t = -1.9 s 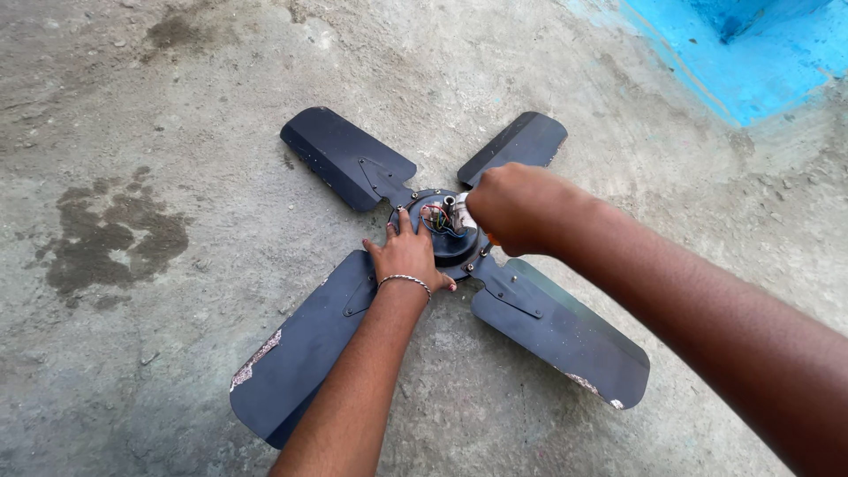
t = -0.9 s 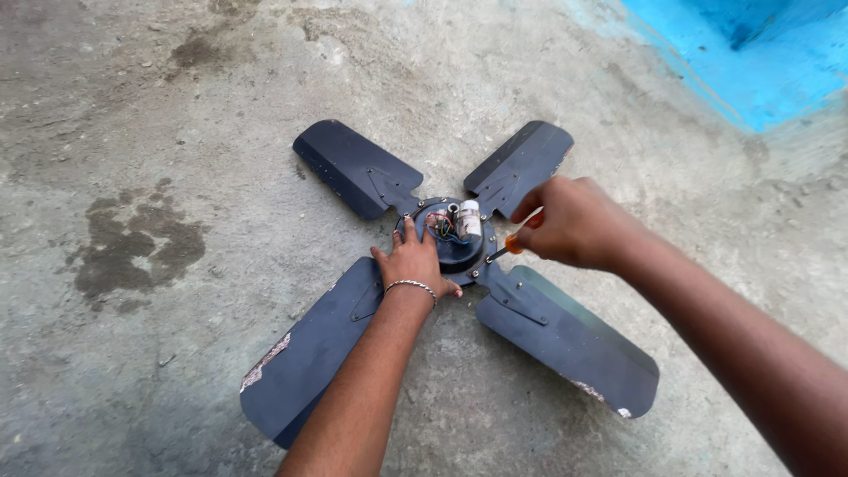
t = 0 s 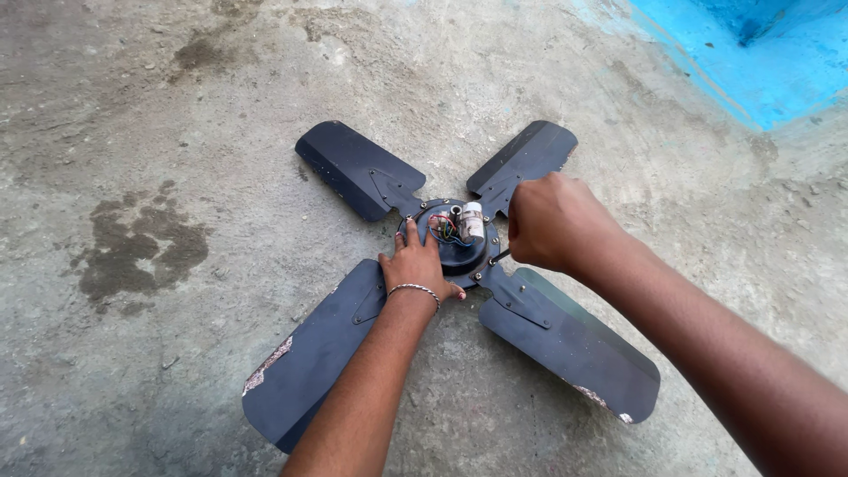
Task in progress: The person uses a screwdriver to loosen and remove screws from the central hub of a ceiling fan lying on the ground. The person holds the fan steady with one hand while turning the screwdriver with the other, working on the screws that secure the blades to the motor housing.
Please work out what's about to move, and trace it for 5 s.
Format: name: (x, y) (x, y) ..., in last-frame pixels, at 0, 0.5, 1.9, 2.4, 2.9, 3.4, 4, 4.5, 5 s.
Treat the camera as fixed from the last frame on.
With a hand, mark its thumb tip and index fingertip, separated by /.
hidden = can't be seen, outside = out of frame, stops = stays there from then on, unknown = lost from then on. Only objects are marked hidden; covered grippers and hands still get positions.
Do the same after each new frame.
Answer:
orange-handled screwdriver: (507, 253) (521, 250) (522, 245) (515, 245) (501, 256) hidden hidden (532, 278) (536, 270)
left hand: (466, 301)/(429, 216) (466, 300)/(429, 215) (463, 300)/(425, 216) (465, 300)/(425, 218) (466, 299)/(426, 216) (462, 301)/(427, 216) (470, 271)/(430, 217) (471, 285)/(428, 230) (469, 281)/(427, 221)
right hand: (529, 230)/(534, 236) (518, 253)/(539, 244) (531, 235)/(549, 237) (520, 242)/(549, 241) (516, 246)/(535, 250) (519, 274)/(520, 279) (536, 278)/(535, 281) (533, 286)/(554, 279) (535, 273)/(552, 262)

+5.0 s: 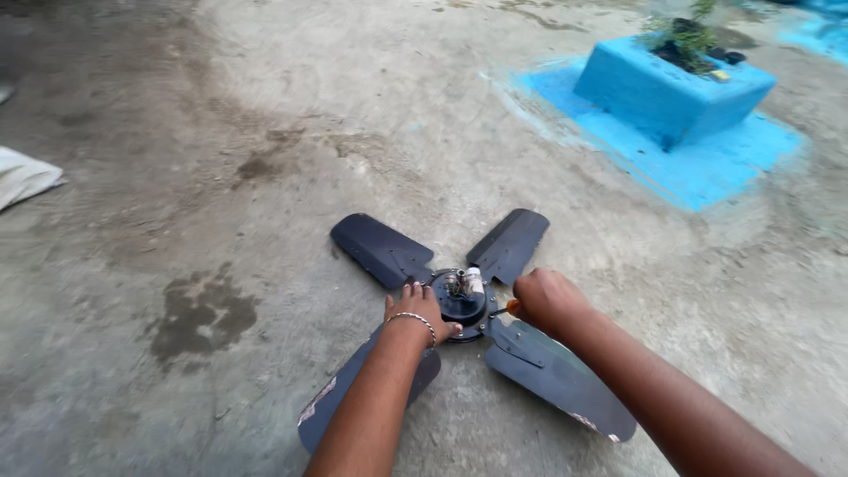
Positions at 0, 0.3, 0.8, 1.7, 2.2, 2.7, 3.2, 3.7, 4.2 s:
orange-handled screwdriver: (513, 307) (505, 295) (507, 286) (502, 282) (499, 293) (508, 295) (505, 299) (505, 299) (517, 293)
left hand: (462, 322)/(425, 278) (450, 336)/(418, 290) (461, 356)/(430, 306) (440, 369)/(418, 305) stops
right hand: (512, 310)/(525, 300) (503, 298)/(519, 290) (514, 292)/(516, 279) (509, 290)/(512, 280) (513, 292)/(516, 292) (517, 297)/(518, 297) (521, 294)/(521, 302) (510, 295)/(521, 306) (518, 292)/(534, 290)

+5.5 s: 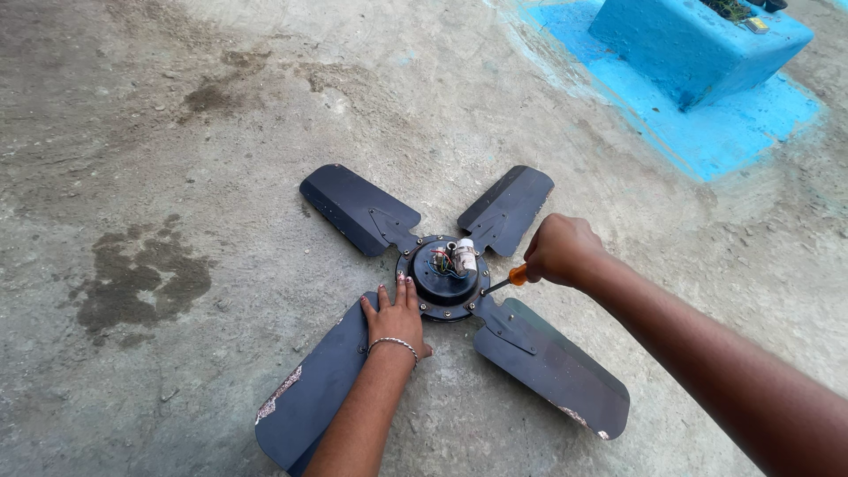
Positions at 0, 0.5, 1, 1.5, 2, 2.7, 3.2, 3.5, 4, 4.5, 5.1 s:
orange-handled screwdriver: (518, 276) (507, 277) (525, 275) (510, 274) (507, 281) (509, 274) (531, 279) (531, 273) (492, 281) (493, 286) (506, 278)
right hand: (527, 280)/(533, 268) (524, 266)/(516, 273) (531, 264)/(541, 259) (517, 279)/(522, 263) (503, 267)/(506, 256) (513, 280)/(522, 263) (540, 264)/(546, 263) (545, 261)/(554, 258) (494, 282)/(485, 270) (495, 271)/(496, 267) (528, 278)/(508, 269)

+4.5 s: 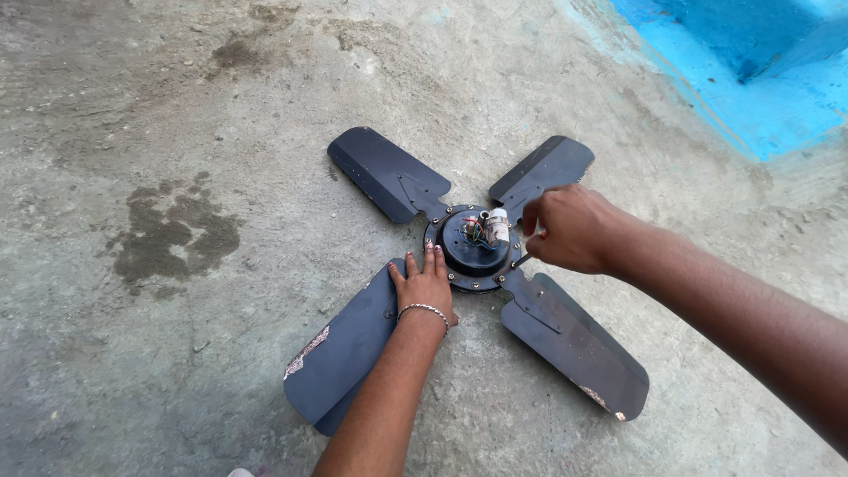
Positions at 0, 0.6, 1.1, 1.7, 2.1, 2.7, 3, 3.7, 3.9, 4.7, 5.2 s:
orange-handled screwdriver: (530, 254) (543, 247) (555, 252) (554, 263) (544, 265) (551, 257) (554, 239) (558, 231) (559, 238) (550, 228) (549, 229)
right hand: (534, 239)/(534, 236) (567, 248)/(546, 239) (558, 258)/(568, 253) (564, 268)/(562, 255) (549, 271)/(532, 268) (559, 242)/(571, 235) (576, 235)/(575, 213) (582, 223)/(579, 208) (582, 202)/(592, 217) (575, 206)/(578, 198) (562, 207)/(567, 206)

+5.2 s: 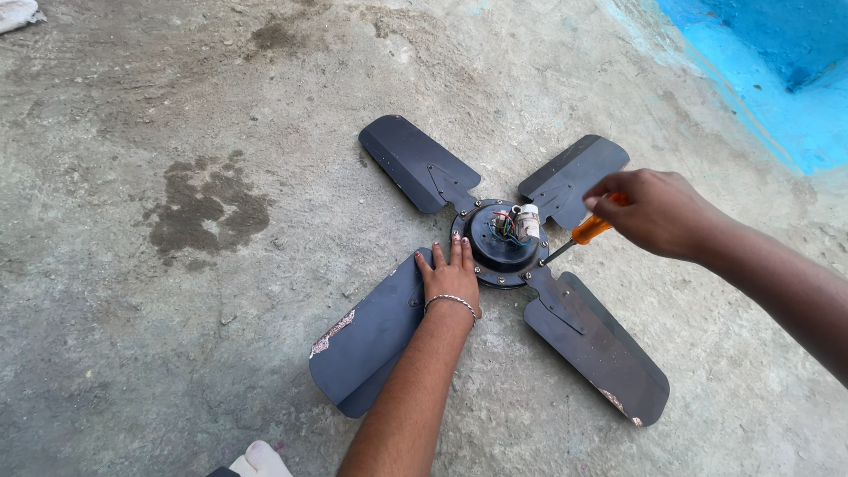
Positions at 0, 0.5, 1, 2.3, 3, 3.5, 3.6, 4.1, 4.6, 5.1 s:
right hand: (600, 210)/(605, 210) (618, 190)/(612, 197) (627, 200)/(626, 188) (602, 224)/(602, 198) (599, 215)/(584, 196) (584, 222)/(575, 193) (588, 227)/(578, 203) (608, 225)/(604, 212) (604, 228)/(597, 218) (634, 221)/(600, 208)

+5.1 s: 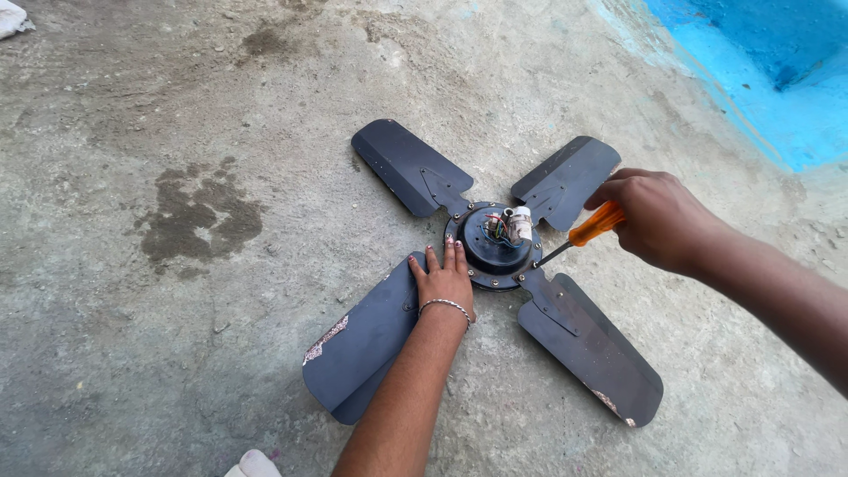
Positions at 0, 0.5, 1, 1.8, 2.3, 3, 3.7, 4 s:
right hand: (627, 221)/(594, 208) (587, 223)/(595, 227) (598, 230)/(598, 215) (605, 237)/(598, 220) (615, 234)/(573, 209) (611, 206)/(621, 223) (614, 226)/(586, 204) (590, 216)/(593, 225)

